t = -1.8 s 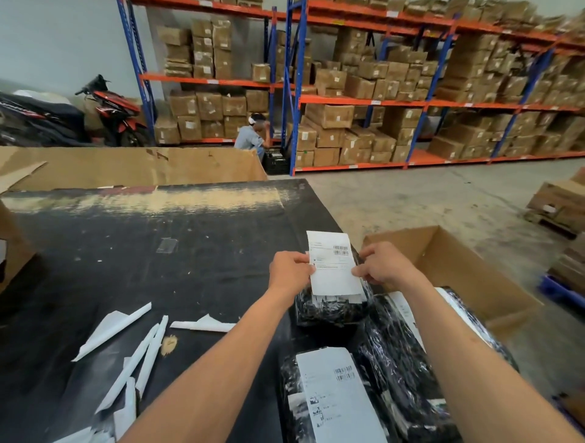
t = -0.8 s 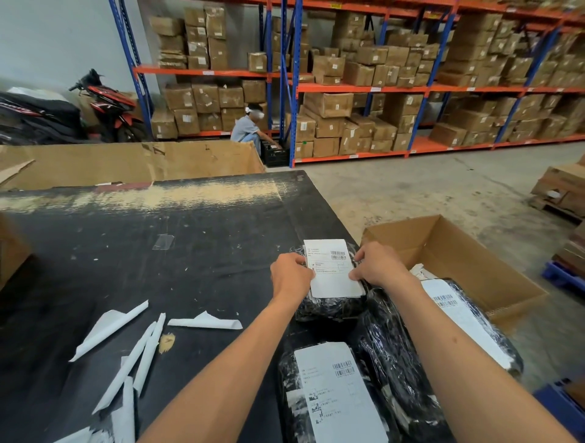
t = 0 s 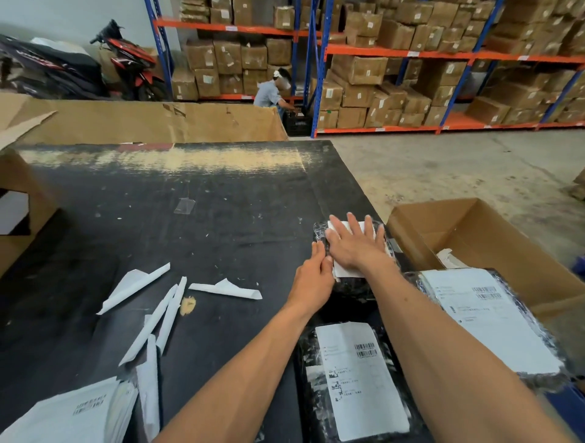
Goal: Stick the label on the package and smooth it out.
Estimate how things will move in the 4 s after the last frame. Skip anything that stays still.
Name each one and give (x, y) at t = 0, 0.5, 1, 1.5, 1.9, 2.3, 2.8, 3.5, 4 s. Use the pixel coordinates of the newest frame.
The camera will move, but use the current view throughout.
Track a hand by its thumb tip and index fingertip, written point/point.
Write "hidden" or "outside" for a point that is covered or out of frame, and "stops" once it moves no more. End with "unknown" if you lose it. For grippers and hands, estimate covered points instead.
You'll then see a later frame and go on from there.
white shipping label: (352, 248) (356, 251) (331, 242) (218, 294) (218, 294) (220, 292) (223, 291) (215, 269) (308, 291)
black plastic-wrapped package: (352, 258) (350, 260) (330, 255) (219, 305) (220, 304) (222, 303) (227, 302) (221, 280) (311, 297)
left hand: (327, 256)/(321, 238) (328, 254)/(319, 240) (318, 260)/(299, 230) (202, 301)/(187, 291) (189, 300)/(185, 306) (194, 278)/(175, 291) (202, 256)/(187, 289) (180, 240)/(156, 265) (263, 256)/(244, 269)
right hand: (331, 230)/(332, 215) (365, 209)/(376, 216) (351, 220)/(360, 224) (231, 280)/(260, 274) (247, 283)/(248, 288) (227, 268)/(266, 271) (223, 253)/(255, 273) (238, 232)/(251, 262) (321, 259)/(334, 263)

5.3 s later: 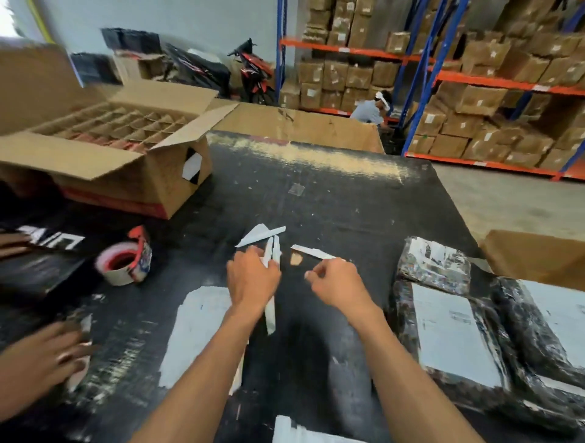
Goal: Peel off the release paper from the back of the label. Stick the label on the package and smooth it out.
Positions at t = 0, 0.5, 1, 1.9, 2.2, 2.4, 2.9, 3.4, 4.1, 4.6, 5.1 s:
white shipping label: (203, 333) (224, 324) (283, 259) (367, 242) (364, 239) (365, 244) (363, 244) (313, 207) (253, 174) (347, 200) (429, 227)
curled white release paper: hidden hidden hidden hidden hidden hidden hidden (338, 233) (296, 241) (294, 249) (292, 258)
left hand: (271, 258)/(261, 255) (216, 307)/(187, 300) (274, 248)/(268, 244) (355, 217)/(363, 209) (352, 225)/(359, 214) (353, 223)/(359, 215) (350, 215)/(355, 223) (280, 181)/(280, 200) (230, 151)/(239, 161) (336, 200)/(337, 202) (414, 207)/(412, 219)
right hand: (308, 274)/(312, 284) (241, 312)/(256, 314) (300, 248)/(297, 252) (366, 212)/(358, 216) (362, 215)/(356, 219) (360, 217)/(353, 221) (356, 218)/(349, 223) (355, 233)/(356, 245) (296, 234)/(300, 241) (349, 185)/(340, 207) (448, 229)/(444, 232)

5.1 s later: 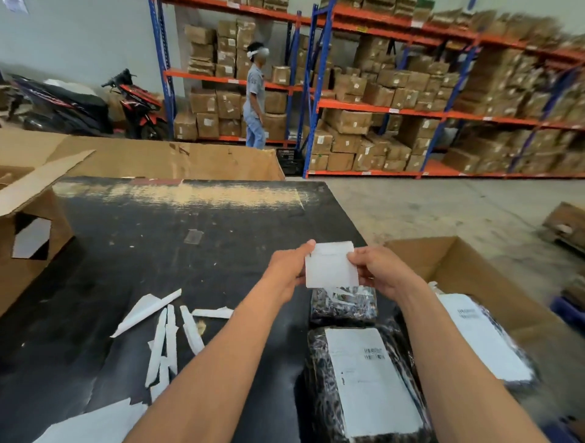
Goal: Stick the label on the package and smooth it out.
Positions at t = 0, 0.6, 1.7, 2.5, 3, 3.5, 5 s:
white shipping label: (331, 265) (346, 277) (344, 284) (320, 280) (232, 314) (231, 389) (236, 388)
small black plastic-wrapped package: (344, 302) (344, 302) (344, 302) (323, 285) (230, 336) (224, 425) (228, 418)
left hand: (313, 245)/(315, 256) (326, 279)/(332, 264) (319, 283)/(322, 284) (291, 282)/(292, 295) (188, 319)/(200, 341) (203, 397)/(206, 385) (199, 343)/(184, 374)
right hand: (349, 260)/(346, 264) (366, 284)/(364, 283) (330, 287)/(331, 277) (346, 260)/(347, 266) (260, 296)/(261, 301) (243, 381)/(281, 347) (247, 331)/(279, 337)

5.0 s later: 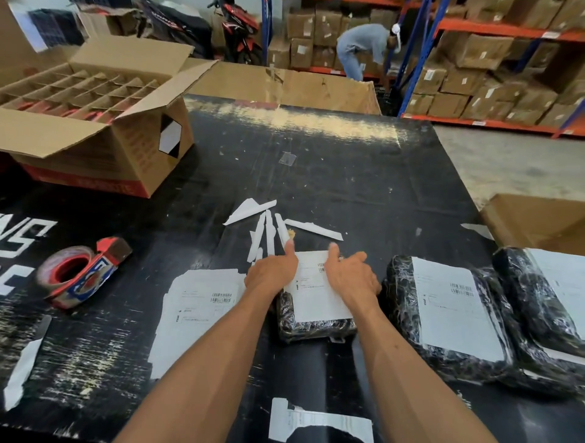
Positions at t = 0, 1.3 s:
white shipping label: (316, 286) (437, 250)
small black plastic-wrapped package: (315, 298) (444, 262)
left hand: (292, 242)/(274, 265) (421, 232)/(389, 246)
right hand: (333, 243)/(359, 258) (493, 217)/(502, 228)

